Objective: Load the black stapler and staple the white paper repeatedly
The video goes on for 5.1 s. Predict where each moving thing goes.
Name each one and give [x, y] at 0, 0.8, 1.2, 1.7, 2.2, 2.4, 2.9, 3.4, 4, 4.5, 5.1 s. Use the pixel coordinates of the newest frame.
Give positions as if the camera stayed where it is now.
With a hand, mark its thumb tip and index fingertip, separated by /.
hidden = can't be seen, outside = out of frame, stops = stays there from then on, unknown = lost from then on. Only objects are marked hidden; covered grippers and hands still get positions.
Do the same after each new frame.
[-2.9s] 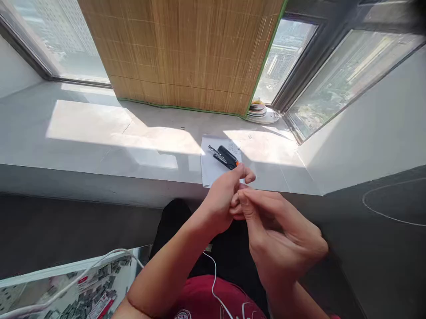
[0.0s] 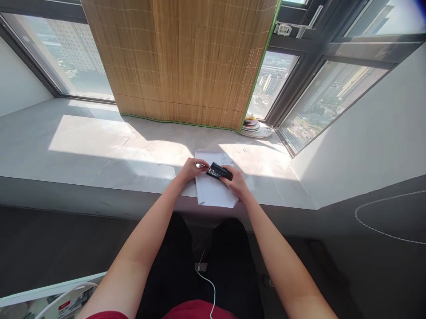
black stapler: [220, 172] [220, 172] [220, 172] [220, 171] [220, 172] [220, 172] [220, 172] [221, 172] [220, 171] [222, 175] [237, 166]
left hand: [208, 169]/[209, 168] [205, 160]/[204, 161] [200, 156]/[200, 154] [203, 160]/[202, 154] [207, 168]/[209, 163] [206, 169]/[208, 165] [206, 164]/[206, 163] [207, 165]/[207, 164] [206, 169]/[210, 163] [205, 176]/[206, 171] [211, 154]/[213, 151]
right hand: [221, 177]/[218, 168] [221, 177]/[219, 169] [220, 178]/[218, 169] [221, 177]/[219, 169] [220, 177]/[219, 168] [221, 178]/[219, 169] [221, 178]/[219, 169] [220, 178]/[219, 169] [221, 178]/[219, 168] [221, 180]/[219, 171] [238, 169]/[242, 162]

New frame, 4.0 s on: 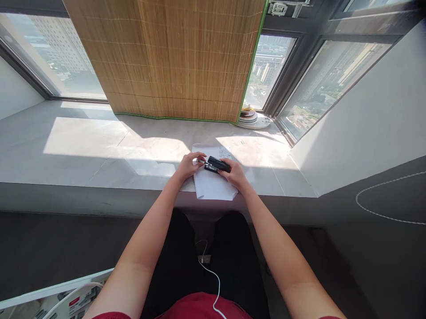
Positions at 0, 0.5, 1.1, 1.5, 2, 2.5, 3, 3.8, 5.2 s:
black stapler: [218, 165] [218, 168] [234, 159] [250, 163] [239, 160] [238, 159] [237, 160] [238, 162] [231, 158]
white paper: [214, 177] [214, 177] [214, 175] [218, 177] [218, 181] [221, 181] [221, 181] [221, 181] [234, 180]
left hand: [203, 164]/[206, 157] [202, 171]/[203, 166] [208, 148]/[210, 145] [207, 147]/[211, 149] [221, 165]/[224, 162] [226, 175]/[234, 168] [227, 176]/[234, 168] [227, 176]/[234, 169] [175, 152]/[168, 148]
right hand: [219, 171]/[216, 162] [219, 173]/[217, 165] [235, 161]/[239, 154] [248, 164]/[250, 158] [242, 161]/[236, 152] [242, 161]/[233, 151] [242, 162]/[232, 153] [241, 167]/[228, 157] [231, 161]/[231, 156]

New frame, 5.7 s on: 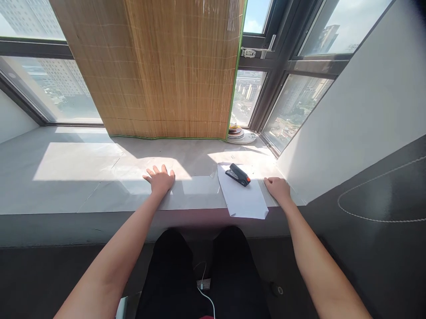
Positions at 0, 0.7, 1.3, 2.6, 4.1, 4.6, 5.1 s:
black stapler: [238, 175] [238, 175] [238, 175] [175, 176] [209, 178] [208, 177] [178, 184]
white paper: [242, 191] [238, 195] [179, 195] [207, 190] stops
left hand: [170, 171]/[163, 168] [170, 172]/[163, 167] [149, 175]/[144, 169] [149, 174]/[145, 170] [195, 185]/[195, 176] [196, 185]/[193, 175] [166, 172]/[180, 165]
right hand: [265, 178]/[268, 187] [228, 164]/[223, 159] [177, 165]/[172, 163] [178, 182]/[180, 179] [218, 180]/[218, 177] [210, 182]/[210, 173] [189, 184]/[181, 185]

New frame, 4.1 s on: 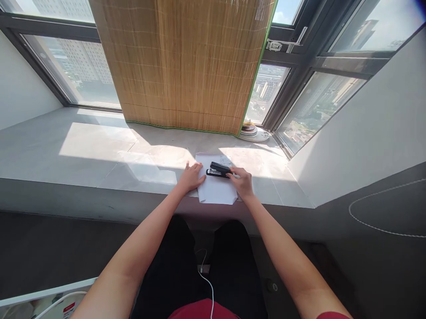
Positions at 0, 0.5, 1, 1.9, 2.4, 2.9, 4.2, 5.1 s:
black stapler: [220, 170] [219, 169] [192, 171] [214, 174] [218, 175] [218, 175] [218, 175] [215, 173]
left hand: [204, 176]/[205, 167] [205, 175]/[203, 165] [178, 160]/[193, 155] [180, 160]/[192, 155] [182, 155]/[202, 158] [194, 159]/[195, 163] [186, 155]/[189, 154] [195, 163]/[200, 157]
right hand: [228, 173]/[227, 170] [220, 174]/[220, 166] [201, 173]/[192, 173] [212, 176]/[219, 170] [196, 167]/[190, 171] [247, 161]/[247, 160] [241, 169]/[240, 173] [215, 179]/[214, 169]

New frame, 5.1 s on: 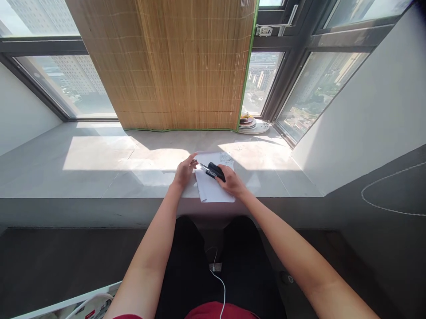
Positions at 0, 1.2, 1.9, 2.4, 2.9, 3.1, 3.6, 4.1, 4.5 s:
black stapler: [216, 172] [217, 174] [216, 175] [217, 169] [242, 173] [217, 169] stops
white paper: [214, 181] [214, 181] [214, 181] [214, 181] [243, 181] [244, 180] [230, 179] [184, 184] [206, 180]
left hand: [195, 163]/[199, 157] [204, 171]/[206, 171] [206, 175]/[207, 164] [189, 159]/[190, 160] [190, 164]/[192, 165] [171, 161]/[170, 157] [158, 166]/[154, 161] stops
right hand: [216, 177]/[214, 168] [219, 178]/[215, 170] [216, 179]/[213, 171] [214, 173]/[214, 164] [245, 171]/[243, 166] [252, 156]/[251, 157] [224, 155]/[224, 149] [180, 157]/[180, 148] [205, 158]/[204, 152]

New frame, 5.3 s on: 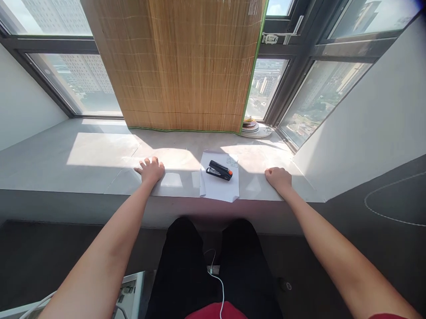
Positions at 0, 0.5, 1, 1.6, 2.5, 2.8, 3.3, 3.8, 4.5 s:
black stapler: [219, 170] [219, 170] [217, 170] [242, 151] [223, 164] [226, 158] [227, 159] [226, 159] [229, 145]
white paper: [219, 179] [219, 179] [219, 179] [219, 179] [221, 174] [224, 164] stops
left hand: [160, 163]/[157, 161] [190, 166]/[195, 162] [202, 170]/[204, 167] [200, 165]/[201, 161] [218, 145]/[220, 147] [216, 147]/[217, 149] [211, 142]/[212, 142] [212, 142]/[213, 143] [215, 135]/[220, 146]
right hand: [269, 171]/[269, 177] [268, 170]/[268, 176] [224, 176]/[223, 164] [242, 154]/[240, 147] [223, 166]/[219, 161] [229, 152]/[224, 152] [231, 147]/[233, 155] [226, 161]/[225, 156] [233, 146]/[229, 144]

